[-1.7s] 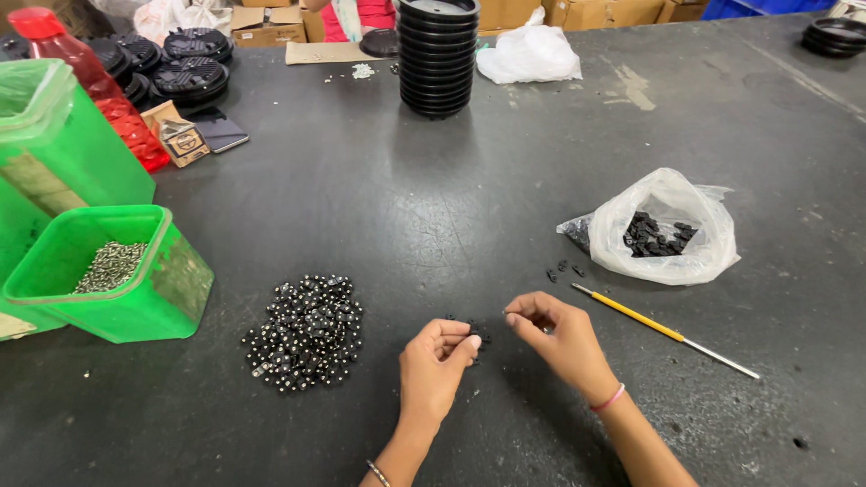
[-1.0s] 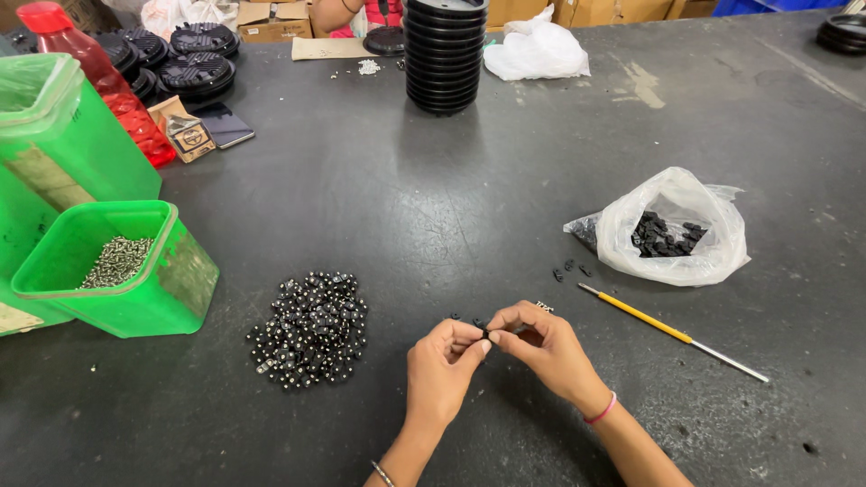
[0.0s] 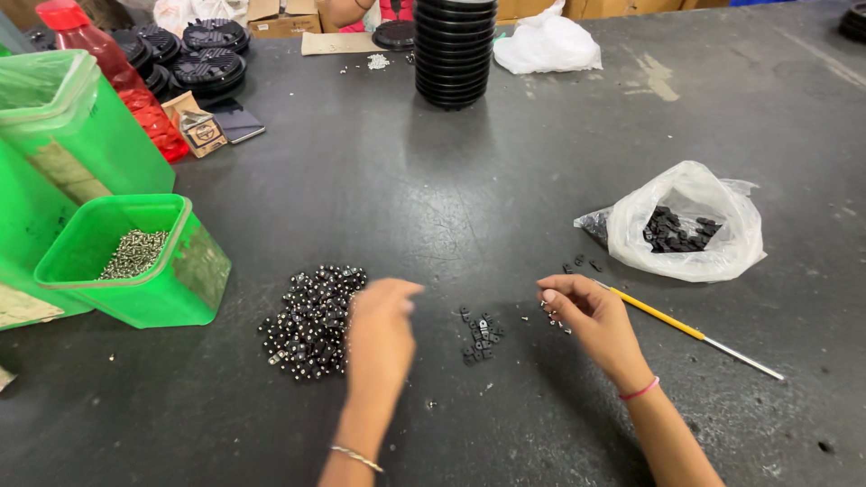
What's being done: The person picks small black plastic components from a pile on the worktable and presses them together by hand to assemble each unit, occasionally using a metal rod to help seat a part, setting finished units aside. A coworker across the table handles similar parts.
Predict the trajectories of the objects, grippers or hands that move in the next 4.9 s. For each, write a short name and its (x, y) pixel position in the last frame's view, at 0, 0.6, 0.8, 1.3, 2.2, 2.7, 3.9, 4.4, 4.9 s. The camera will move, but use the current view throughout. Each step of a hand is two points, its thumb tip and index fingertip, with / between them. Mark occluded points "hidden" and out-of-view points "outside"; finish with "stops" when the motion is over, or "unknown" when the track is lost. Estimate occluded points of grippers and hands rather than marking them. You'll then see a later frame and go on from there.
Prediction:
small black plastic clip: hidden hidden (463, 324) (488, 326) (494, 326) (460, 314) (488, 320) (496, 323) (495, 327)
left hand: (403, 307)/(413, 289) (445, 314)/(452, 312) (457, 315)/(464, 314) (483, 331)/(479, 325) (495, 336)/(493, 322) (461, 317)/(460, 314) (483, 325)/(486, 318) (492, 329)/(493, 325) (495, 334)/(493, 331)
right hand: (550, 297)/(542, 288) (530, 324)/(528, 314) (527, 321)/(527, 314) (500, 332)/(501, 321) (507, 322)/(501, 317) (556, 320)/(547, 309) (521, 321)/(515, 313) (508, 324)/(502, 320) (508, 328)/(497, 319)

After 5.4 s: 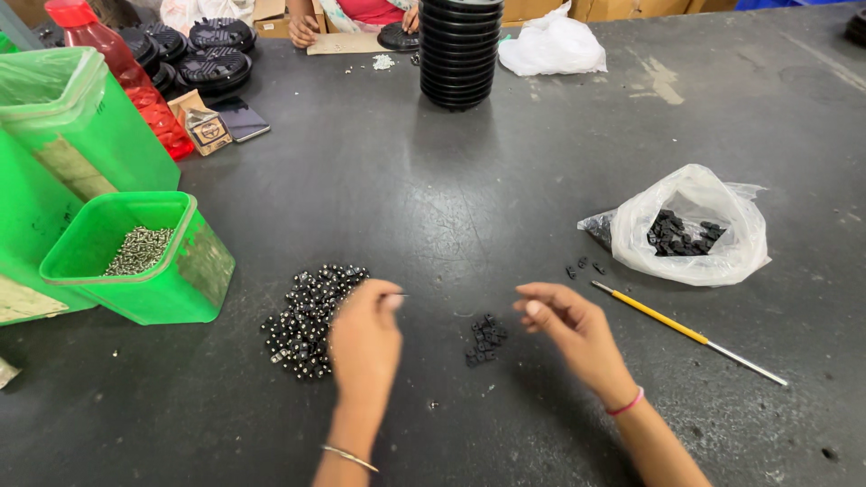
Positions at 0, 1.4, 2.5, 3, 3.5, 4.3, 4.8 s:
left hand: (392, 297)/(391, 292) (457, 333)/(452, 334) (457, 347)/(453, 345) (479, 339)/(474, 330) (477, 329)/(462, 303) (490, 333)/(471, 300) (493, 331)/(489, 318)
right hand: (534, 308)/(521, 292) (574, 337)/(572, 328) (554, 317)/(550, 309) (531, 322)/(527, 308) (507, 332)/(503, 321) stops

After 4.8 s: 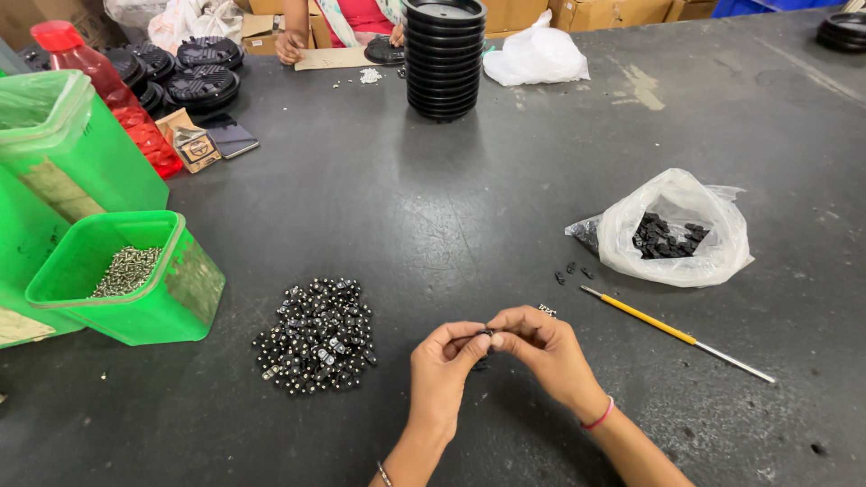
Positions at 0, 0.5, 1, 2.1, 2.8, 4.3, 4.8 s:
yellow-handled metal screwdriver: (678, 333) (678, 333) (678, 333) (678, 333) (678, 333) (574, 321) (571, 324)
small black plastic clip: (487, 333) (440, 314) (436, 317) (483, 332) (487, 341) (447, 319) (452, 324)
left hand: (486, 339)/(482, 326) (438, 318)/(444, 311) (441, 322)/(442, 319) (479, 337)/(475, 334) (487, 346)/(483, 345) (443, 324)/(451, 314) (449, 328)/(455, 318)
right hand: (497, 338)/(491, 327) (590, 277)/(577, 270) (560, 315)/(559, 305) (499, 339)/(497, 331) (500, 346)/(490, 337) (511, 327)/(507, 309) (507, 331)/(503, 316)

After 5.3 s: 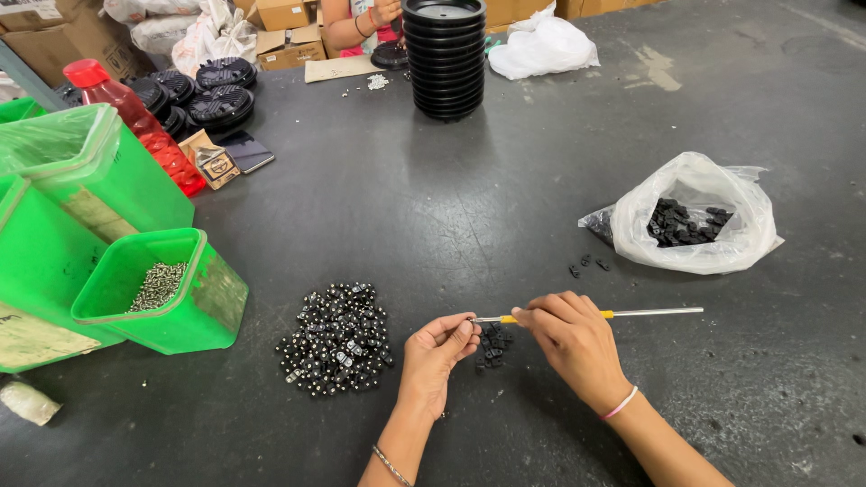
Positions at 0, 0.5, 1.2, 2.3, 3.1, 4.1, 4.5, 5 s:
yellow-handled metal screwdriver: (587, 315) (586, 321) (580, 329) (573, 326) (571, 323) (596, 312) (705, 308) (700, 303)
left hand: (467, 325)/(473, 317) (472, 330)/(475, 321) (475, 334)/(478, 326) (479, 334)/(481, 326) (478, 334)/(481, 325) (462, 323)/(463, 312) (339, 321)/(333, 305) (470, 334)/(478, 319)
right hand: (526, 324)/(519, 313) (529, 333)/(516, 319) (532, 340)/(518, 323) (527, 331)/(526, 320) (530, 325)/(529, 319) (557, 313)/(552, 299) (649, 295)/(646, 284) (560, 310)/(556, 300)

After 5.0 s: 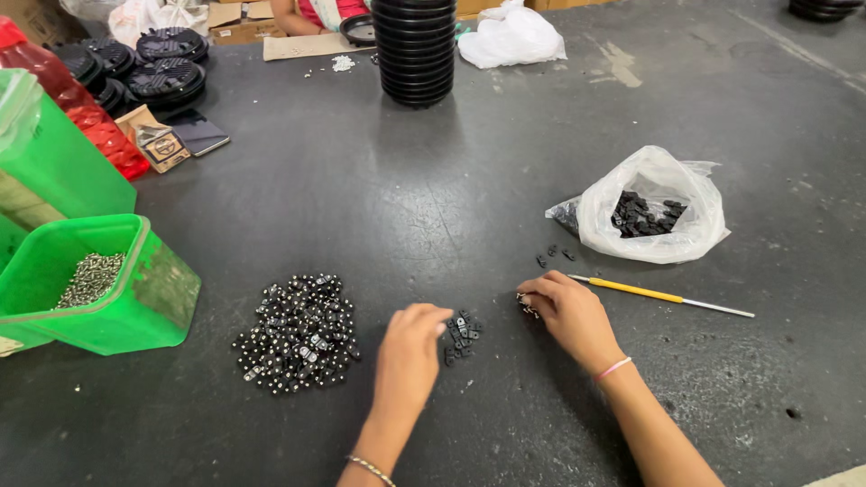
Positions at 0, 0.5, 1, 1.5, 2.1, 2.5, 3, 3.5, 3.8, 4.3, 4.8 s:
small black plastic clip: hidden hidden (462, 326) (467, 327) (477, 330) (480, 325) (443, 313) (456, 317) (458, 316) (463, 319) (474, 326)
left hand: (441, 326)/(449, 310) (465, 347)/(460, 340) (460, 331)/(457, 320) (465, 334)/(463, 320) (475, 336)/(473, 329) (477, 332)/(478, 323) (445, 316)/(447, 310) (454, 323)/(459, 315) (457, 321)/(462, 313) (461, 324)/(464, 314) (470, 333)/(467, 324)
right hand: (528, 300)/(524, 290) (553, 296)/(554, 288) (540, 318)/(537, 310) (534, 318)/(535, 311) (490, 334)/(491, 327) (493, 328)/(484, 322) (547, 290)/(546, 279) (535, 304)/(533, 296) (532, 305)/(533, 297) (531, 303)/(535, 298) (486, 333)/(488, 325)

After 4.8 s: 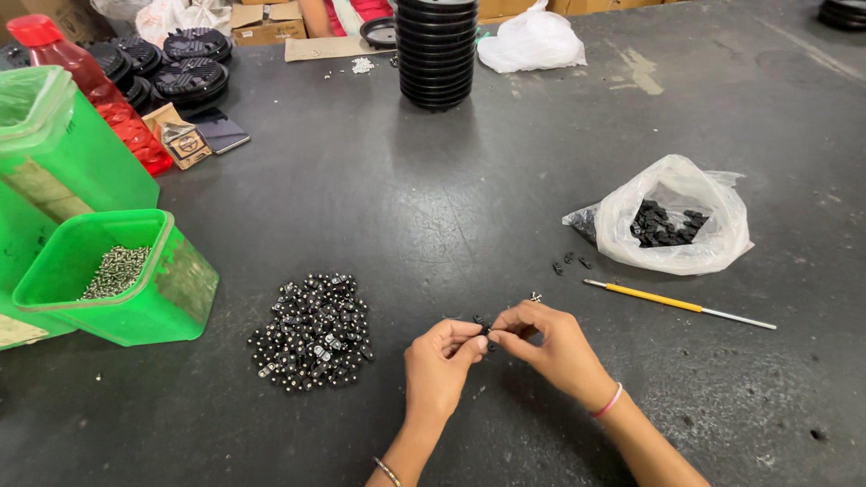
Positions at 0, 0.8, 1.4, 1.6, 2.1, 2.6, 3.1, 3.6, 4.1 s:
small black plastic clip: hidden hidden hidden hidden hidden hidden (467, 332) (484, 336) (485, 328)
left hand: (482, 338)/(479, 329) (405, 309)/(403, 300) (457, 345)/(455, 332) (460, 346)/(453, 334) (452, 347)/(456, 340) (458, 350)/(462, 342) (466, 336)/(461, 322) (480, 341)/(478, 331) (483, 335)/(481, 326)
right hand: (498, 339)/(500, 332) (527, 307)/(526, 295) (562, 291)/(562, 285) (555, 300)/(556, 294) (544, 323)/(546, 315) (548, 321)/(545, 316) (501, 336)/(503, 327) (494, 340)/(496, 332) (516, 323)/(514, 316)

